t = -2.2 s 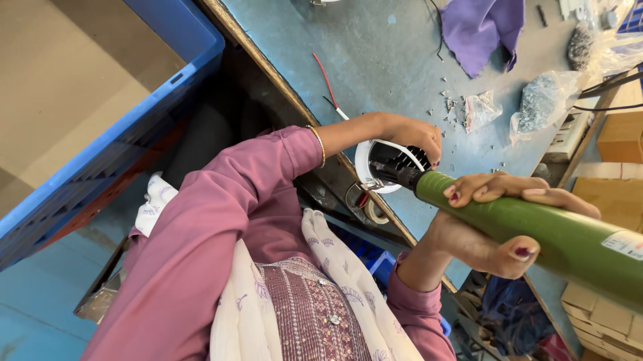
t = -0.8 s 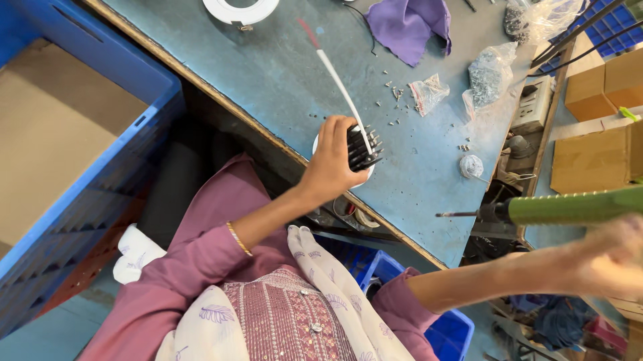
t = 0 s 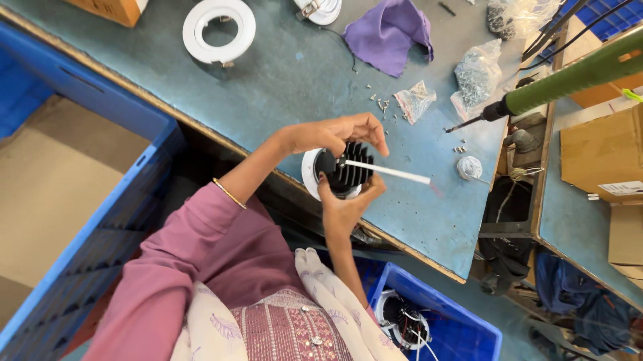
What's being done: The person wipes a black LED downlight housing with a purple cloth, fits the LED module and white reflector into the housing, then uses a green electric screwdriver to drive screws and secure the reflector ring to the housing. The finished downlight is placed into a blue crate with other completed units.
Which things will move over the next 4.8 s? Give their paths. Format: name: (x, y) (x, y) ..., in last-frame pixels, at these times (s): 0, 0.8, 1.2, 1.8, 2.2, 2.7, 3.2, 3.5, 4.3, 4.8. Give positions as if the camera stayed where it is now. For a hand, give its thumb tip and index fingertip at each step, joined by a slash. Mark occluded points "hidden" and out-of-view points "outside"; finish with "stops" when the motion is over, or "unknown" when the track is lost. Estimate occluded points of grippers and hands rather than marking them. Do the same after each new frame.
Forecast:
green electric screwdriver: (573, 77) (573, 77) (558, 208) (521, 213) (514, 206) (515, 203) (520, 205) (524, 209) (500, 202) (485, 206)
small silver screw: hidden hidden hidden (304, 178) (340, 197) (344, 197) (347, 198) (352, 199) (347, 188) (345, 189)
left hand: (337, 154)/(377, 140) (385, 138)/(388, 134) (381, 117)/(388, 116) (334, 178)/(342, 172) (335, 198)/(343, 173) (341, 202)/(352, 178) (343, 205)/(349, 184) (348, 204)/(349, 184) (367, 162)/(383, 142) (359, 165)/(370, 168)
right hand: (322, 178)/(367, 170) (523, 219)/(560, 218) (636, 207)/(597, 193) (642, 231)/(570, 213) outside/(565, 207) outside/(557, 203) outside/(570, 202) outside/(575, 206) (537, 231)/(521, 173) (536, 240)/(512, 178)

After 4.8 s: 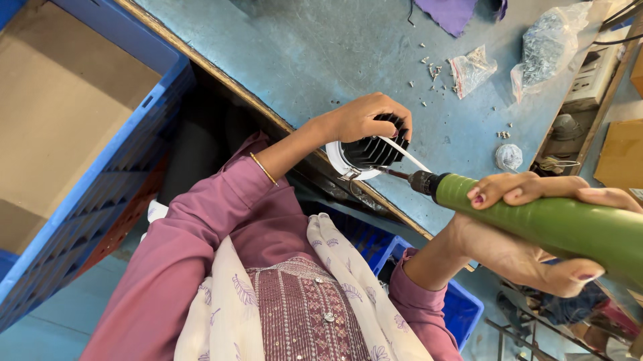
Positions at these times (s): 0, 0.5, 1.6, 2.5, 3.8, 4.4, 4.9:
green electric screwdriver: (537, 218) (538, 216) (549, 219) (559, 230) (562, 230) (547, 216) (529, 235)
small silver screw: (377, 167) hidden (379, 173) (374, 186) (385, 169) (375, 166) hidden
left hand: (392, 136)/(401, 139) (394, 136)/(401, 138) (396, 127)/(409, 118) (368, 193)/(371, 188) (393, 131)/(401, 76) (392, 136)/(405, 141) (395, 140)/(406, 143)
right hand: (595, 273)/(582, 194) (600, 278)/(588, 193) outside/(615, 194) outside/(614, 244) outside/(620, 213) (610, 271)/(589, 192) (593, 307)/(581, 206)

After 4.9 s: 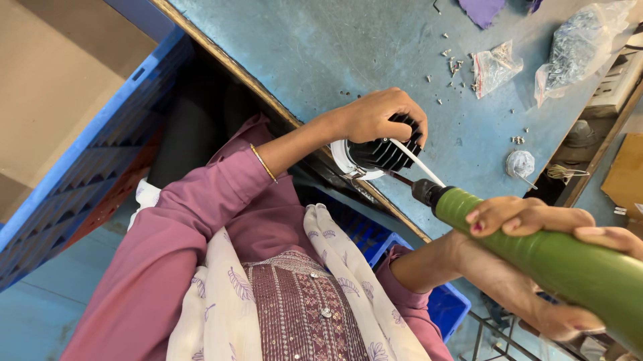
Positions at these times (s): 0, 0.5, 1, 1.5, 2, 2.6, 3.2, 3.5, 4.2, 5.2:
black finned LED downlight with white ring: (373, 146) (377, 138) (377, 138) (377, 138) (377, 138) (377, 138) (377, 138) (379, 141) (381, 145) (382, 137)
green electric screwdriver: (537, 256) (566, 241) (595, 294) (583, 284) (572, 257) (573, 256) (565, 223) (553, 200) (532, 210) (606, 221)
small silver screw: hidden hidden hidden hidden (378, 176) (378, 175) (361, 151) hidden hidden hidden
left hand: (405, 139)/(415, 142) (425, 99)/(429, 112) (445, 77)/(444, 77) (460, 94)/(452, 84) (372, 178)/(387, 155) (374, 179)/(383, 152) (415, 106)/(433, 83) (431, 126)/(434, 131) (425, 126)/(414, 122) (419, 115)/(419, 127)
right hand: (594, 336)/(595, 230) (634, 311)/(621, 219) outside outside outside/(640, 275) outside/(635, 276) outside/(640, 191) (598, 260)/(598, 162) (547, 257)/(551, 157) outside

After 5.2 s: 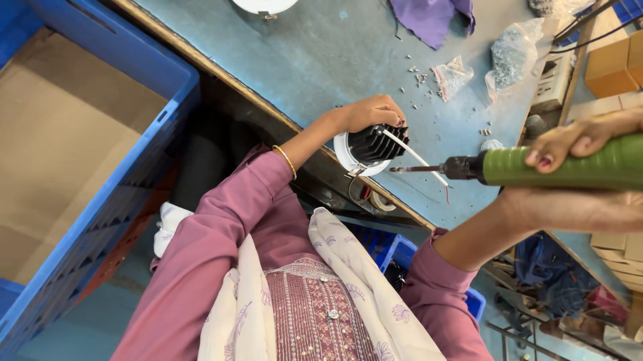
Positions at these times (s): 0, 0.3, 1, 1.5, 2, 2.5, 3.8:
black finned LED downlight with white ring: (370, 143) (369, 144) (369, 145) (369, 145) (374, 143) (408, 176) outside
green electric screwdriver: (558, 166) (544, 183) (529, 172) (524, 166) (567, 191) (617, 159) (617, 159)
left hand: (397, 123)/(399, 134) (394, 120)/(397, 131) (393, 126)/(397, 138) (392, 124)/(397, 137) (369, 166)/(383, 108) (393, 196)/(431, 164) (172, 85)/(180, 90)
right hand: outside/(602, 143) (606, 215)/(575, 158) (576, 198)/(549, 147) (568, 192)/(533, 147) (597, 212)/(594, 205) (387, 197)/(431, 163) outside

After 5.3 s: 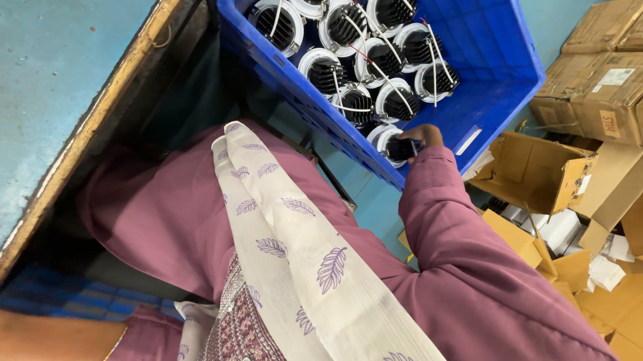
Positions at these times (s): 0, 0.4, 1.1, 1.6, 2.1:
left hand: (186, 282)/(193, 278) (186, 279)/(193, 275) (47, 267)/(51, 256) outside (62, 213)/outside
right hand: (389, 136)/(405, 145) (388, 135)/(398, 143) (384, 130)/(394, 131) (187, 118)/(205, 131) outside

